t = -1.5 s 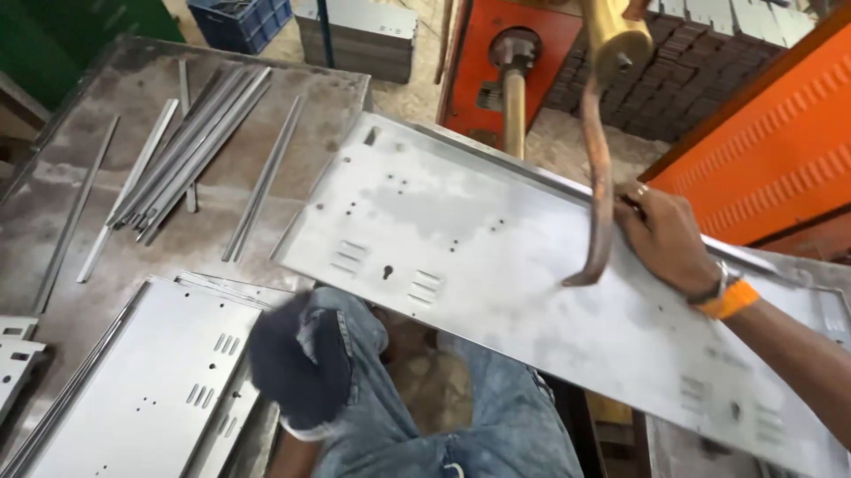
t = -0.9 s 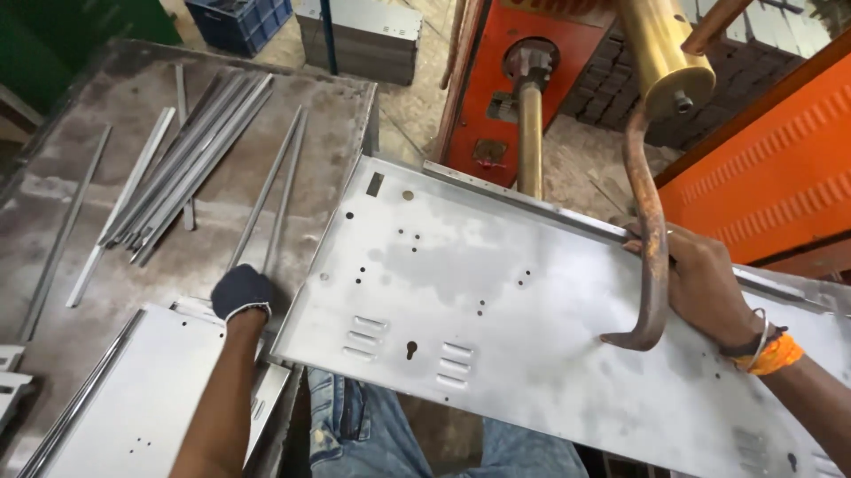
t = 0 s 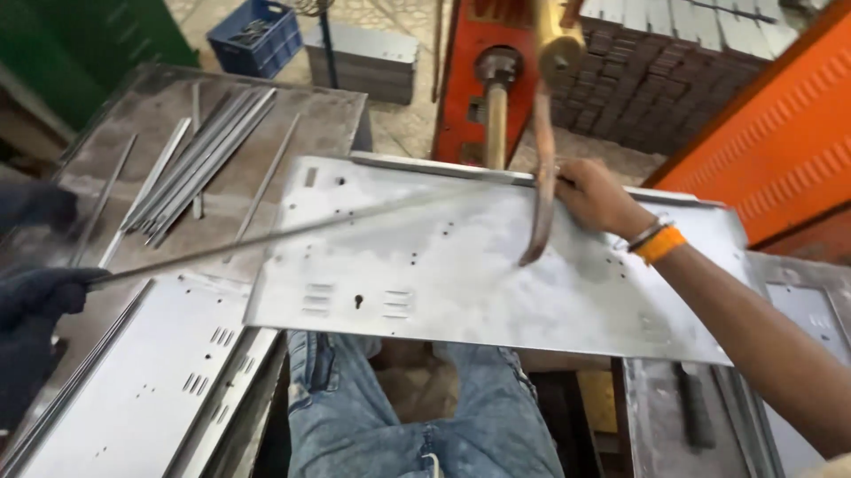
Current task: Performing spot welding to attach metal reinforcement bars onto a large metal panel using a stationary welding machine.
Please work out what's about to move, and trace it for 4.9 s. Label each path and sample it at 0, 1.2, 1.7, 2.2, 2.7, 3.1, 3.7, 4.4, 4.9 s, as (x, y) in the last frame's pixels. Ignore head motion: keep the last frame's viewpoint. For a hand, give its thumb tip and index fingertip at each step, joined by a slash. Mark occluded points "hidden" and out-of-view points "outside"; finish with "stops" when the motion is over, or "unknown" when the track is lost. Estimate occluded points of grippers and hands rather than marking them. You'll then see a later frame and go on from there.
large vented metal panel: (499, 266) (495, 279) (491, 276) (487, 279) (490, 355) (495, 370) (560, 363) (607, 373) (667, 410)
thin metal bar: (299, 231) (505, 188) (516, 190) (523, 190) (537, 255) (542, 268) (610, 269) (649, 285) (706, 306)
long shiny metal strip: (525, 177) (512, 183) (522, 185) (522, 183) (533, 246) (531, 259) (598, 259) (644, 277) (692, 296)
left hand: (46, 289)/(61, 275) (327, 181)/(331, 172) (354, 177)/(358, 161) (351, 179)/(352, 167) (343, 240)/(348, 223) (347, 246)/(348, 234) (425, 242)/(432, 230) (479, 225)/(474, 219) (519, 221)/(520, 229)
right hand: (555, 184)/(551, 181) (542, 198)/(529, 185) (550, 195)/(541, 187) (569, 195)/(575, 192) (584, 263)/(595, 260) (581, 272)/(584, 265) (627, 272)/(646, 268) (664, 289)/(690, 298) (710, 310)/(722, 299)

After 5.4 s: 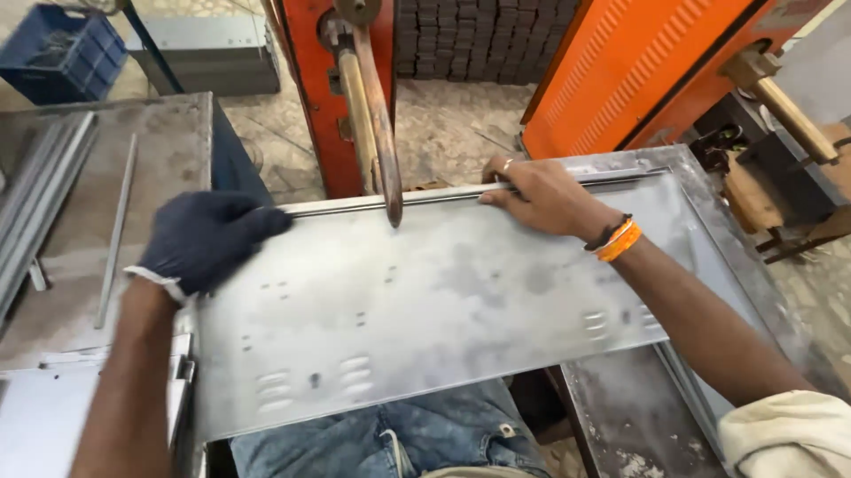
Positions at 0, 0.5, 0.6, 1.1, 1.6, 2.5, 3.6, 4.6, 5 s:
large vented metal panel: (445, 299) (366, 321) (342, 326) (308, 341) (259, 355) (167, 370) (274, 444) (112, 448) (59, 449)
thin metal bar: (459, 198) (372, 224) (342, 227) (311, 239) (254, 249) (168, 260) (260, 380) (24, 444) outside
long shiny metal strip: (452, 191) (369, 213) (338, 214) (308, 227) (263, 233) (202, 253) (324, 338) (387, 318) (400, 338)
left hand: (287, 216)/(267, 226) (209, 247)/(171, 204) (279, 248)/(261, 211) (351, 235)/(329, 235) (328, 235)/(295, 239) (230, 270)/(192, 271) (348, 357)/(312, 350) unknown
right hand: (488, 198)/(499, 174) (442, 209)/(457, 202) (433, 214)/(450, 208) (415, 226)/(434, 221) (443, 218)/(441, 198) (440, 225)/(439, 220) (391, 333)/(388, 300) (453, 336)/(458, 324) (456, 364)/(462, 354)

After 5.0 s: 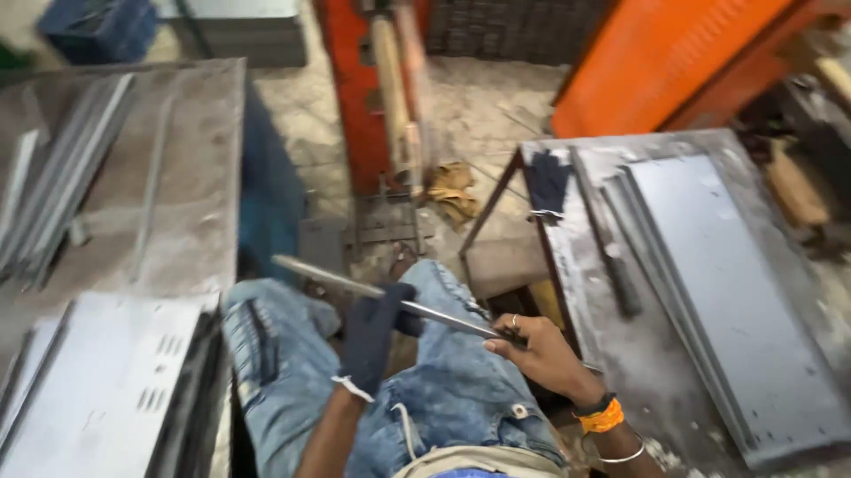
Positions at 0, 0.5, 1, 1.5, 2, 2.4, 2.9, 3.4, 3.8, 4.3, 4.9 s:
large vented metal panel: (725, 292) (725, 292) (727, 271) (759, 278) (720, 179) (539, 293) (393, 216) (372, 200) (421, 205) (422, 206) (407, 201)
thin metal bar: (154, 183) (154, 183) (154, 183) (154, 183) (154, 183) (154, 183) (154, 183) (154, 183) (154, 183) (154, 175) (191, 188)
long shiny metal strip: (432, 313) (701, 305) (696, 294) (791, 280) outside outside (610, 168) (411, 134) (439, 112) (447, 120) (431, 117)
left hand: (397, 292)/(412, 298) (558, 287)/(566, 291) (554, 298)/(558, 304) (573, 291)/(577, 298) (612, 233)/(597, 218) (502, 329)/(521, 317) (426, 272)/(441, 239) (429, 270)/(437, 236) (385, 298)/(371, 273) (168, 259)/(145, 251) (228, 263)/(218, 259)
right hand: (487, 343)/(493, 334) (671, 284)/(684, 286) (667, 293)/(689, 289) (783, 273)/(790, 268) outside/(836, 242) outside (593, 178)/(587, 163) (430, 134)/(442, 106) (461, 116)/(457, 113) (453, 126)/(468, 127) (445, 127)/(450, 123)

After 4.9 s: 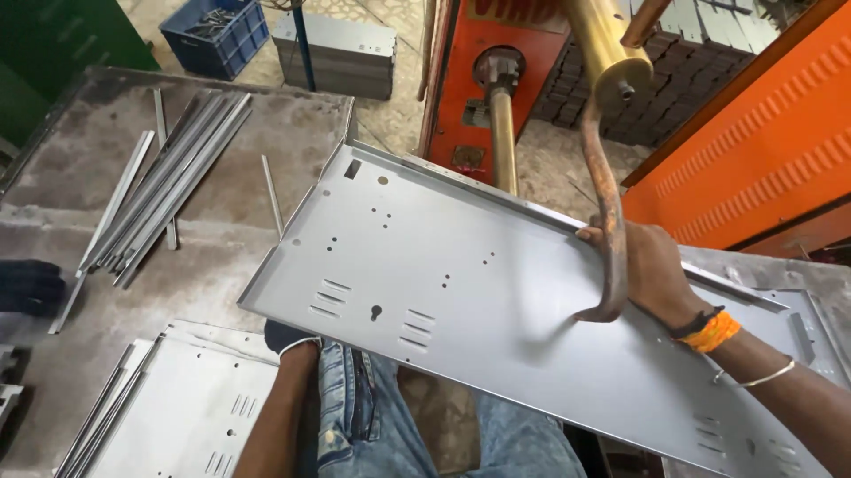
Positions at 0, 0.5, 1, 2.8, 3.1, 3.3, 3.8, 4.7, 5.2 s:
large vented metal panel: (545, 319) (543, 313) (544, 314) (513, 313) (521, 314) (531, 319) (520, 328) (524, 325) (517, 324)
thin metal bar: (278, 219) (250, 233) (244, 235) (330, 230) stops
thin metal bar: hidden hidden hidden (302, 222) (412, 255) (512, 285) (541, 236) (543, 226) (556, 229)
long shiny metal strip: (572, 223) (564, 219) (564, 216) (551, 215) (555, 217) (558, 218) (531, 218) (536, 219) (550, 220)
left hand: (293, 299)/(283, 292) (257, 298)/(246, 298) (238, 299)/(229, 292) (165, 332)/(178, 317) unknown
right hand: (589, 240)/(590, 234) (598, 237)/(607, 241) (587, 230)/(607, 241) (586, 225)/(588, 219) (579, 220)/(591, 216) (573, 223)/(584, 217) (578, 224)/(579, 219) (557, 231)/(569, 225) (560, 234)/(573, 222)

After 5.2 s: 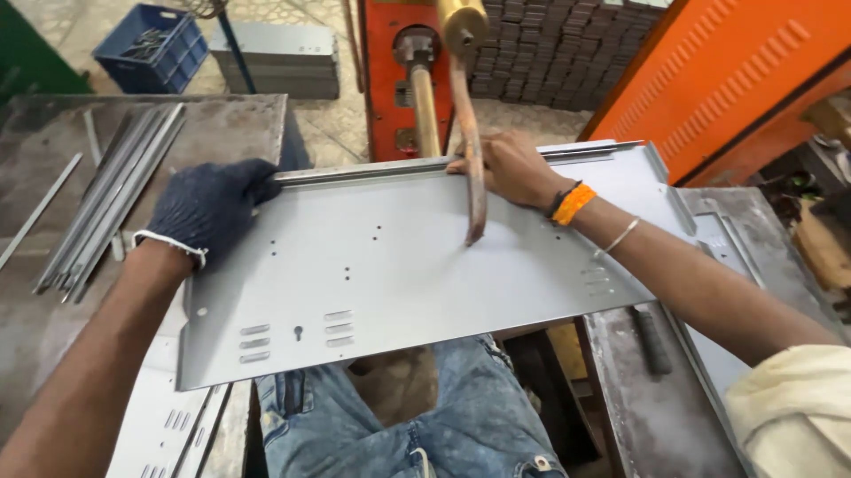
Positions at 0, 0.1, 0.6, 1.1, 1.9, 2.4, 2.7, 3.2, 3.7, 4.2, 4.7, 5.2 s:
large vented metal panel: (425, 259) (426, 260) (435, 283) (454, 326) (524, 330) (529, 330) (585, 331) (613, 333) (483, 324) (368, 333) (360, 337) (312, 333)
thin metal bar: (445, 167) (442, 166) (452, 183) (473, 220) (550, 231) (552, 231) (606, 236) (637, 234) (497, 223) (402, 235) (380, 241) (331, 235)
long shiny metal strip: (439, 161) (435, 159) (443, 175) (464, 212) (534, 221) (537, 223) (585, 226) (614, 230) (485, 215) (391, 224) (372, 232) (329, 226)
left hand: (266, 190)/(271, 171) (257, 191)/(269, 172) (259, 209)/(264, 197) (272, 247)/(269, 235) (362, 239)/(363, 232) (374, 237)/(364, 233) (413, 210)/(413, 212) (434, 207)/(445, 213) (317, 234)/(292, 220) (381, 244)/(367, 213) (425, 243)/(406, 238) (381, 237)/(339, 240)
right hand: (453, 173)/(467, 163) (464, 169)/(470, 155) (485, 177)/(501, 181) (507, 217)/(525, 219) (559, 231)/(579, 228) (565, 234)/(587, 235) (610, 233)/(629, 233) (640, 242)/(653, 239) (548, 226)/(558, 209) (486, 233)/(504, 235) (480, 240)/(489, 235) (519, 236)/(517, 224)

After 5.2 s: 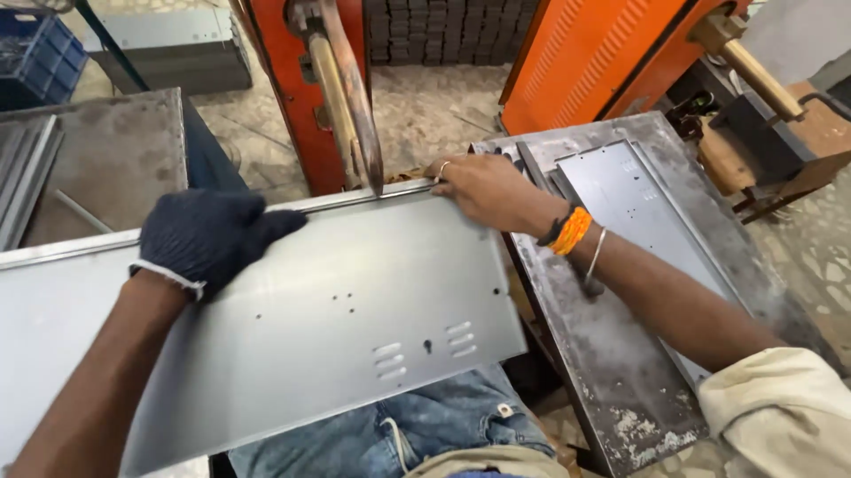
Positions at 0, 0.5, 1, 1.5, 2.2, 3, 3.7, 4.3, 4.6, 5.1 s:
large vented metal panel: (226, 332) (191, 340) (262, 384) (325, 417) (268, 420) outside hidden hidden hidden hidden
large vented metal panel: (652, 246) (652, 246) (652, 246) (652, 246) (652, 246) (652, 246) (652, 246) outside (773, 156) (554, 280)
thin metal bar: (226, 227) (188, 233) (264, 301) (317, 340) (175, 426) outside hidden hidden hidden hidden
long shiny metal strip: (233, 218) (203, 224) (269, 290) (354, 317) (550, 270) (342, 347) (656, 291) (715, 250) (759, 187) (790, 189)
left hand: (293, 218)/(252, 231) (258, 235)/(213, 247) (334, 283)/(289, 298) (386, 332)/(355, 326) (226, 358)/(211, 368) (243, 372)/(249, 353) (501, 312)/(508, 312) (518, 297)/(525, 300) (555, 233)/(552, 221) (470, 334)/(473, 319)
right hand: (438, 191)/(435, 179) (443, 191)/(437, 188) (446, 243)/(438, 215) (434, 310)/(431, 272) (594, 295)/(599, 300) (404, 345)/(410, 341) (645, 282)/(645, 269) (693, 242)/(698, 239) (725, 221)/(751, 253) (787, 201)/(758, 226)

